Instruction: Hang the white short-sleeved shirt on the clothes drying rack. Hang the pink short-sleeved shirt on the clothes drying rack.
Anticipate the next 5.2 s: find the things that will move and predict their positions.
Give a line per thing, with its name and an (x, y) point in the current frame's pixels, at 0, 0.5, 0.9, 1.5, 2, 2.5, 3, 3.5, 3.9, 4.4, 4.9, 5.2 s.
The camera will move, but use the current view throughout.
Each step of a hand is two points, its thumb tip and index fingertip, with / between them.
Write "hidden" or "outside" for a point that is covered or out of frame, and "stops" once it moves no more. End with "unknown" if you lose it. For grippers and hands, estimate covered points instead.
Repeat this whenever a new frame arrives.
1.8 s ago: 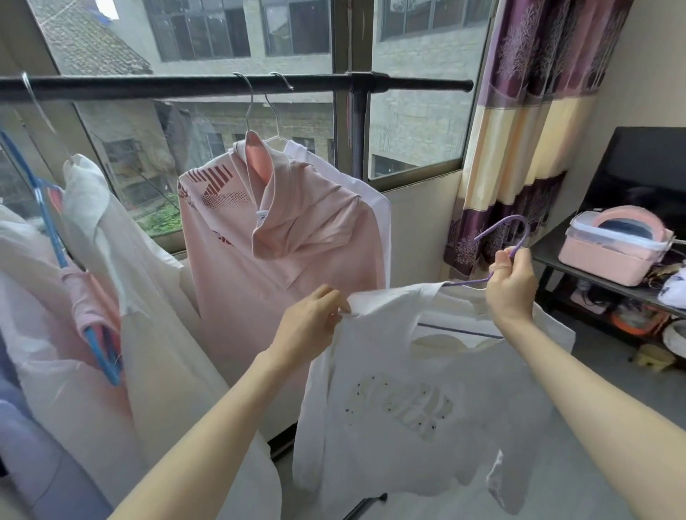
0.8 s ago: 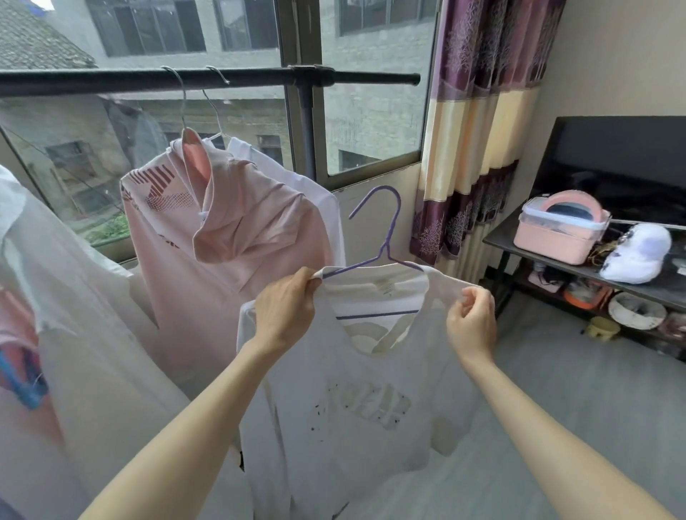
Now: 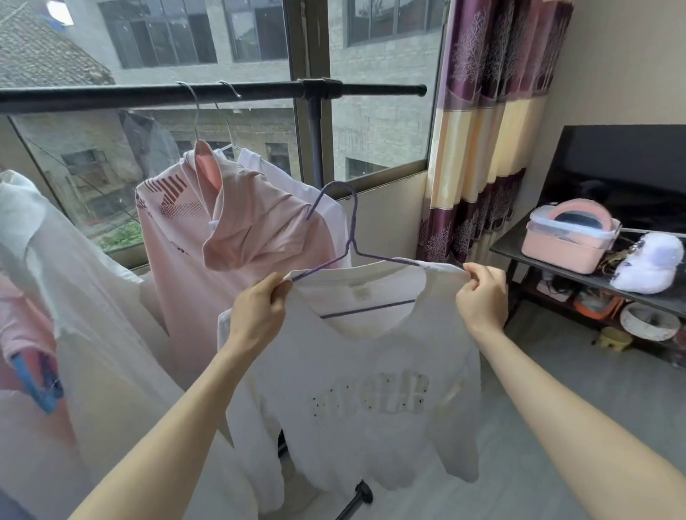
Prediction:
white sequined T-shirt on purple hanger: (362, 375) (350, 393) (358, 405) (382, 396) (385, 396) (328, 419) (189, 357) (104, 336) (96, 339) (140, 309) stops
pink printed T-shirt on wire hanger: (230, 279) (230, 279) (230, 279) (230, 279) (230, 279) (230, 279) (230, 279) (230, 279) (223, 271) (243, 269) (297, 318) (347, 354)
left hand: (281, 279)/(283, 288) (297, 288)/(292, 302) (311, 300)/(307, 307) (265, 310)/(277, 306) (324, 295)/(328, 298) (263, 292)/(271, 296) (110, 240)/(102, 223) (42, 236)/(14, 201) (84, 207)/(72, 183) (149, 222)/(140, 232) (262, 215)/(262, 201) (338, 271)/(340, 281)
right hand: (478, 283)/(468, 265) (411, 290)/(404, 294) (376, 269)/(377, 279) (422, 257)/(421, 269) (396, 257)/(391, 258) (353, 307)/(368, 322) (172, 208)/(194, 230) (83, 200)/(92, 222) (153, 161)/(157, 170) (238, 155)/(239, 156) (316, 200)/(322, 201) (350, 226)/(353, 229)

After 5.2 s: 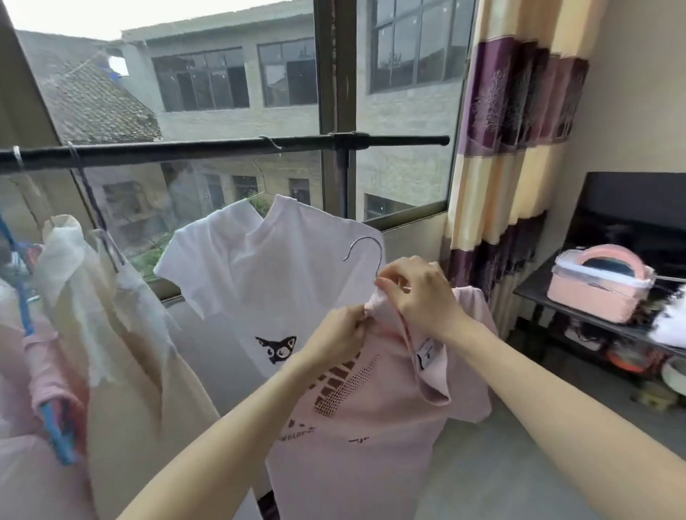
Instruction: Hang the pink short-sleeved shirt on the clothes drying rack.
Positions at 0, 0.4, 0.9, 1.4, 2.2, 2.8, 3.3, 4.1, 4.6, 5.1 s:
pink printed T-shirt on wire hanger: (370, 413) (396, 441) (454, 410) (481, 453) (456, 463) (476, 459) (411, 444) (417, 416) (428, 390) (434, 398)
left hand: (362, 320)/(364, 330) (411, 353)/(404, 366) (421, 369)/(394, 338) (415, 332)/(406, 345) (420, 349)/(420, 362) (368, 316)/(376, 319) (377, 290)/(381, 304) (375, 264)/(361, 275) (365, 251)/(365, 243) (326, 255)/(343, 258)
right hand: (376, 276)/(379, 278) (405, 297)/(403, 310) (441, 282)/(430, 297) (470, 299)/(473, 318) (476, 297)/(459, 312) (495, 321)/(494, 342) (453, 338)/(457, 340) (448, 291)/(456, 300) (469, 267)/(474, 276) (451, 301)/(466, 305)

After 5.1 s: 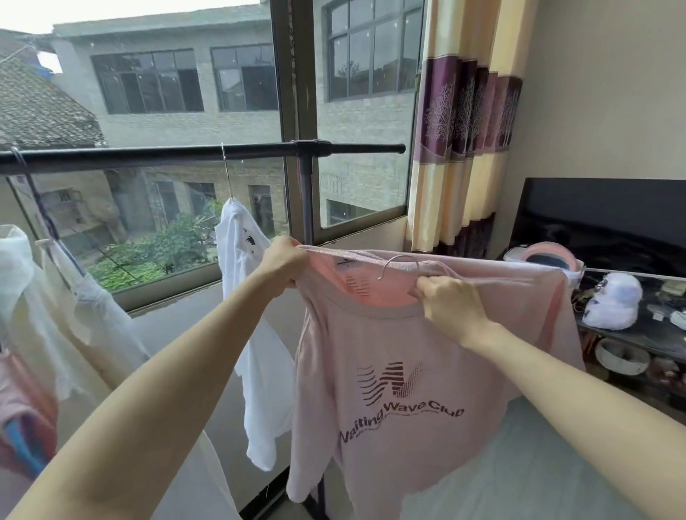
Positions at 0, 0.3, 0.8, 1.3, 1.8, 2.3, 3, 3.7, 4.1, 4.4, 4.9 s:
pink printed T-shirt on wire hanger: (402, 386) (387, 397) (397, 429) (423, 445) (411, 466) (406, 486) (398, 483) (381, 454) (385, 441) (383, 442) (374, 442)
left hand: (294, 259)/(312, 261) (341, 273)/(317, 271) (360, 293)/(355, 278) (357, 342)/(339, 356) (343, 364)/(348, 363) (341, 404)/(344, 401) (352, 393)/(353, 370) (318, 351)/(326, 361) (304, 345)/(313, 351) (329, 344)/(338, 348) (301, 339)/(313, 343)
right hand: (413, 296)/(426, 299) (455, 260)/(454, 276) (450, 271)/(447, 293) (462, 298)/(455, 316) (449, 328)/(446, 345) (431, 339)/(428, 356) (420, 347)/(417, 363) (486, 383)/(493, 370) (540, 351)/(532, 339) (492, 351)/(486, 323) (509, 358)/(499, 351)

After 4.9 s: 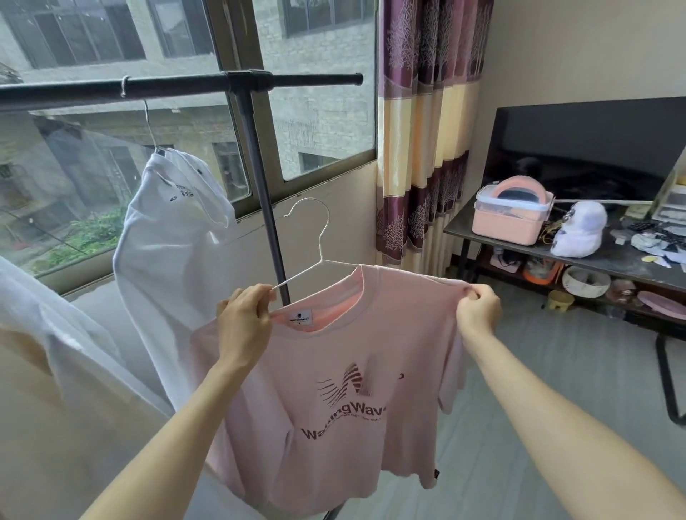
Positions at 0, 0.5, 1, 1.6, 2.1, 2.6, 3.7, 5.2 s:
pink printed T-shirt on wire hanger: (343, 388) (356, 391) (377, 404) (402, 376) (393, 367) (405, 366) (399, 360) (383, 391)
left hand: (258, 297)/(272, 300) (286, 296)/(298, 299) (310, 306)/(297, 275) (299, 294)/(302, 272) (280, 272)/(291, 290) (325, 272)/(311, 245) (290, 240)/(293, 238) (333, 284)/(322, 297)
right hand: (474, 293)/(464, 288) (447, 288)/(444, 273) (407, 250)/(396, 269) (502, 221)/(486, 239) (488, 216)/(476, 239) (488, 207)/(470, 229) (489, 208)/(478, 231) (400, 235)/(392, 253)

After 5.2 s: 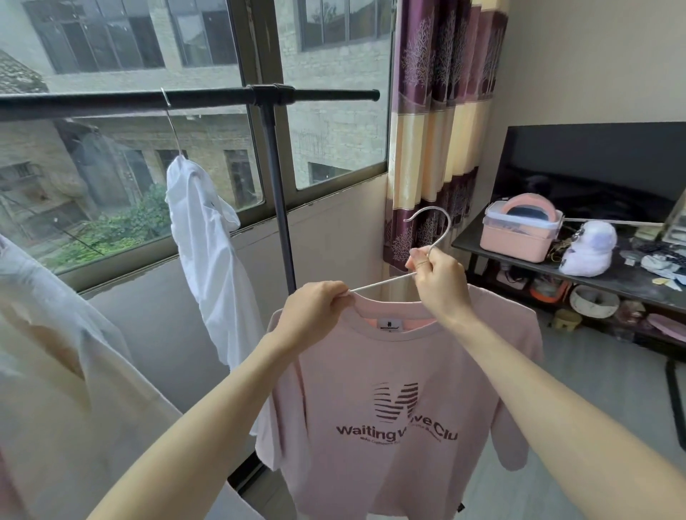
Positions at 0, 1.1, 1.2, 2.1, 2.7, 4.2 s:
pink printed T-shirt on wire hanger: (394, 402) (353, 387) (347, 384) (357, 361) (368, 375) (397, 383)
left hand: (347, 294)/(336, 306) (304, 298)/(311, 300) (298, 292)/(304, 293) (283, 247)/(287, 248) (324, 259)/(317, 259) (333, 268)/(336, 274)
right hand: (415, 248)/(406, 265) (414, 322)/(402, 322) (427, 316)/(414, 313) (475, 297)/(485, 288) (394, 225)/(396, 235) (455, 234)/(453, 253)

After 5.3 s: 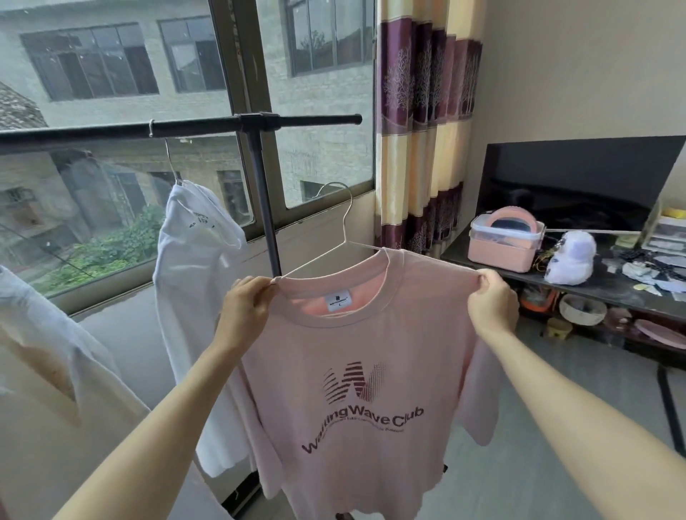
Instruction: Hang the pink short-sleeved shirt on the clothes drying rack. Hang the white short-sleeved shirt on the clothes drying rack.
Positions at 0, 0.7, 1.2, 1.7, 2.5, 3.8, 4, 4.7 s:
white sequined T-shirt on purple hanger: (70, 354) (70, 354) (70, 354) (37, 450) (23, 410) (23, 381) stops
pink printed T-shirt on wire hanger: (359, 384) (356, 393) (335, 449) (281, 484) (193, 410) (100, 370) stops
white T-shirt with black cat print on hanger: (198, 311) (198, 311) (198, 311) (198, 311) (198, 311) (213, 293) (190, 278) (292, 313)
left hand: (270, 286)/(273, 288) (294, 284)/(298, 286) (214, 328)/(208, 343) (43, 327)/(45, 332) outside (87, 252)/(100, 255) (93, 237)/(103, 244) (233, 305)/(202, 262)
right hand: (488, 284)/(477, 277) (369, 268)/(374, 274) (263, 329)/(279, 348) (134, 362)/(157, 387) (53, 256)/(56, 270) (220, 193)/(228, 191) (219, 184)/(218, 191) (308, 239)/(307, 245)

